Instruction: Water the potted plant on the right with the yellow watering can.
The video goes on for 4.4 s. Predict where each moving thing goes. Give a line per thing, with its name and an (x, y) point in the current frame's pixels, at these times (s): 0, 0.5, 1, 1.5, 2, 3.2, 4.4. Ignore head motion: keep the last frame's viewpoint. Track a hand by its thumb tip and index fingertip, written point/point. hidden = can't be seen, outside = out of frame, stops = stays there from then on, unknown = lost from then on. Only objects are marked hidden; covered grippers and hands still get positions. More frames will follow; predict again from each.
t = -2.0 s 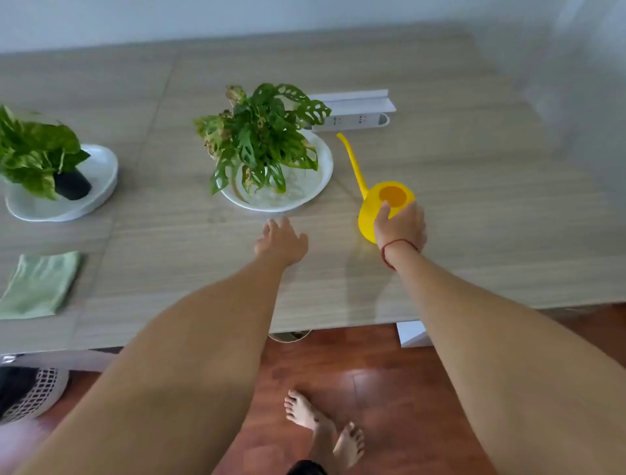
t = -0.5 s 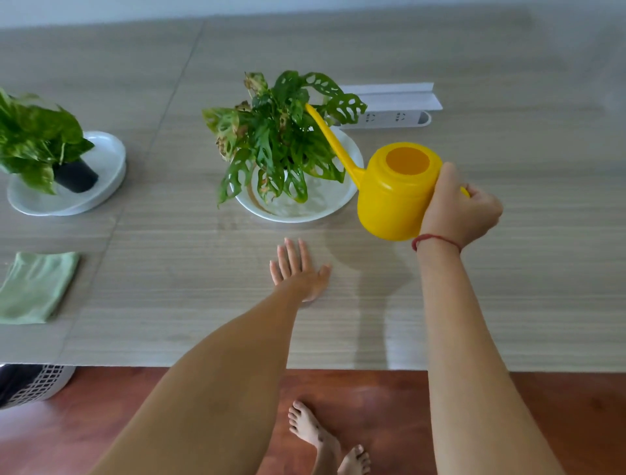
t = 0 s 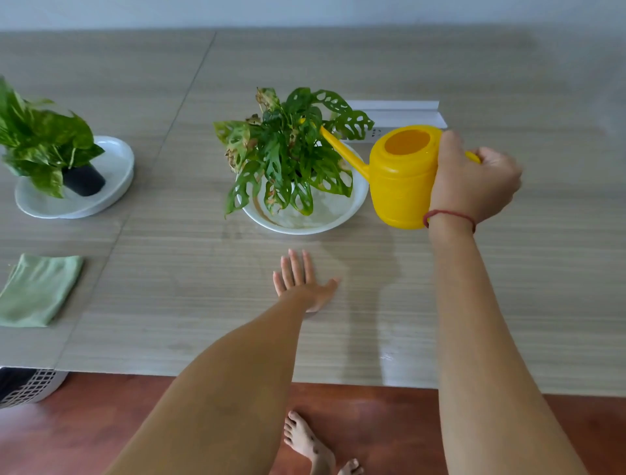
yellow watering can: (404, 177) (423, 174) (432, 145) (421, 134) (423, 148) (435, 146) (425, 153)
right hand: (458, 136)/(463, 176) (476, 130)/(487, 170) (495, 91)/(507, 140) (481, 76)/(497, 123) (481, 90)/(501, 138) (502, 87)/(514, 138) (486, 91)/(506, 139)

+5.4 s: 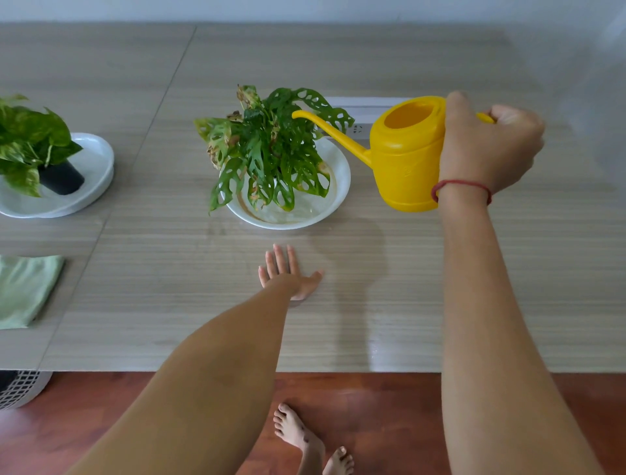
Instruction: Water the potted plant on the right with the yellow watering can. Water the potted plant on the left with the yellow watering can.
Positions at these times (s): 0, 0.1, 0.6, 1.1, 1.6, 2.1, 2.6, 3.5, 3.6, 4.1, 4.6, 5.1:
yellow watering can: (408, 155) (412, 153) (407, 139) (401, 144) (406, 151) (391, 155) (368, 178) (94, 132) (88, 127) (85, 107) (78, 92) (61, 83)
left hand: (322, 272)/(288, 249) (322, 272)/(288, 250) (321, 272)/(287, 250) (321, 273)/(287, 250) (322, 272)/(287, 250) (320, 272)/(288, 249) (313, 270)/(286, 246) (124, 235)/(104, 233) (121, 232)/(101, 229) (131, 229)/(106, 228) stops
right hand: (463, 98)/(480, 144) (466, 99)/(480, 144) (463, 85)/(478, 132) (456, 88)/(471, 135) (462, 96)/(475, 142) (448, 101)/(451, 146) (426, 155)/(428, 185) (138, 93)/(135, 121) (132, 91)/(128, 117) (113, 71)/(118, 90) (91, 46)/(104, 68) (65, 30)/(85, 52)

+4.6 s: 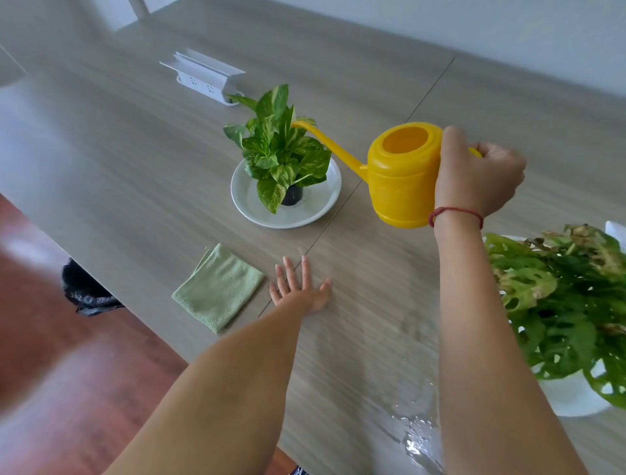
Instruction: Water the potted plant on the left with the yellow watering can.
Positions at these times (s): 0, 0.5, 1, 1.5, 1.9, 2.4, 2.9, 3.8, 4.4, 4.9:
yellow watering can: (404, 175) (397, 163) (398, 151) (410, 150) (402, 141) (410, 151) (409, 155) (407, 154) (409, 158) (400, 149)
right hand: (455, 136)/(460, 170) (443, 114)/(456, 149) (447, 98)/(458, 134) (462, 94)/(476, 130) (458, 81)/(475, 122) (464, 92)/(480, 134) (461, 99)/(478, 141) (462, 97)/(473, 137) (465, 101)/(478, 141) (453, 89)/(462, 127)

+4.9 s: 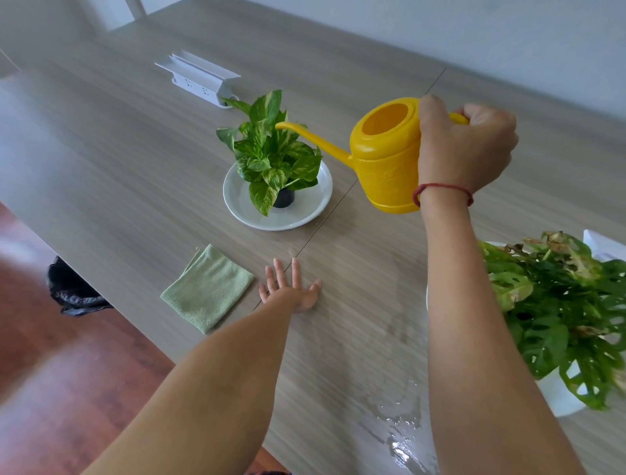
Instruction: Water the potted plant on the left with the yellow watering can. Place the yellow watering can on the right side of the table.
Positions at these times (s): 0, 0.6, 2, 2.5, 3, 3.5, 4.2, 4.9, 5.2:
yellow watering can: (387, 156) (393, 157) (389, 159) (387, 162) (380, 191) (389, 203) outside outside outside
left hand: (320, 282)/(294, 263) (320, 282)/(295, 263) (320, 282)/(294, 262) (319, 282)/(295, 262) (320, 282)/(294, 261) (317, 277)/(296, 259) outside/(516, 450) outside/(554, 454) outside/(558, 459)
right hand: (437, 101)/(444, 136) (442, 103)/(456, 141) (438, 106)/(448, 147) (433, 109)/(445, 149) (430, 162)/(433, 195) (460, 199)/(454, 240) outside outside outside

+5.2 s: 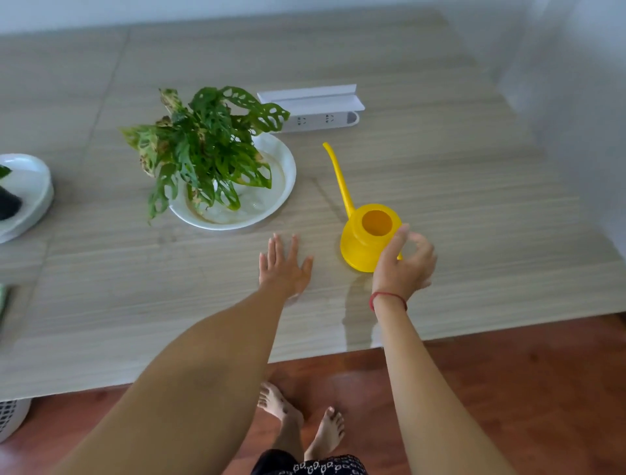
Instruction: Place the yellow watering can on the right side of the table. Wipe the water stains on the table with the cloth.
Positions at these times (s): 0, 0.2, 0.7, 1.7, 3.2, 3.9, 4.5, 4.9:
light green cloth: (3, 299) (3, 299) (3, 299) (46, 285) outside (62, 273) (88, 231) (74, 281)
left hand: (309, 255)/(292, 233) (255, 253)/(239, 246) outside outside outside outside outside outside
right hand: (406, 227)/(410, 237) (323, 191)/(340, 185) outside/(15, 258) (1, 284)/(16, 255) outside (21, 279)/(19, 252) (51, 241)/(47, 221) (26, 294)/(26, 269)

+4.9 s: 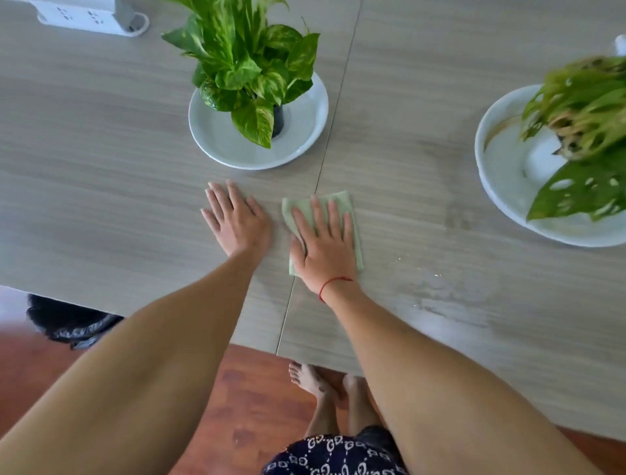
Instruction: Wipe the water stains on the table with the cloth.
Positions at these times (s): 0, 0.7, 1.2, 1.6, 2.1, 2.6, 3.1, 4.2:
light green cloth: (323, 233) (366, 264) (465, 260) (462, 316) (500, 321) (590, 349) (625, 340) (595, 325)
left hand: (246, 201)/(224, 183) (285, 234)/(266, 208) (334, 257)/(318, 227) (368, 266)/(352, 236) (436, 286)/(430, 253) (435, 285)/(431, 253) (450, 275)/(437, 243) (453, 274)/(438, 242)
right hand: (296, 241)/(296, 211) (338, 268)/(343, 236) (434, 253)/(451, 225) (434, 319)/(440, 285) (470, 320)/(485, 287) (557, 334)/(587, 310) (594, 322)/(622, 300) (564, 310)/(593, 286)

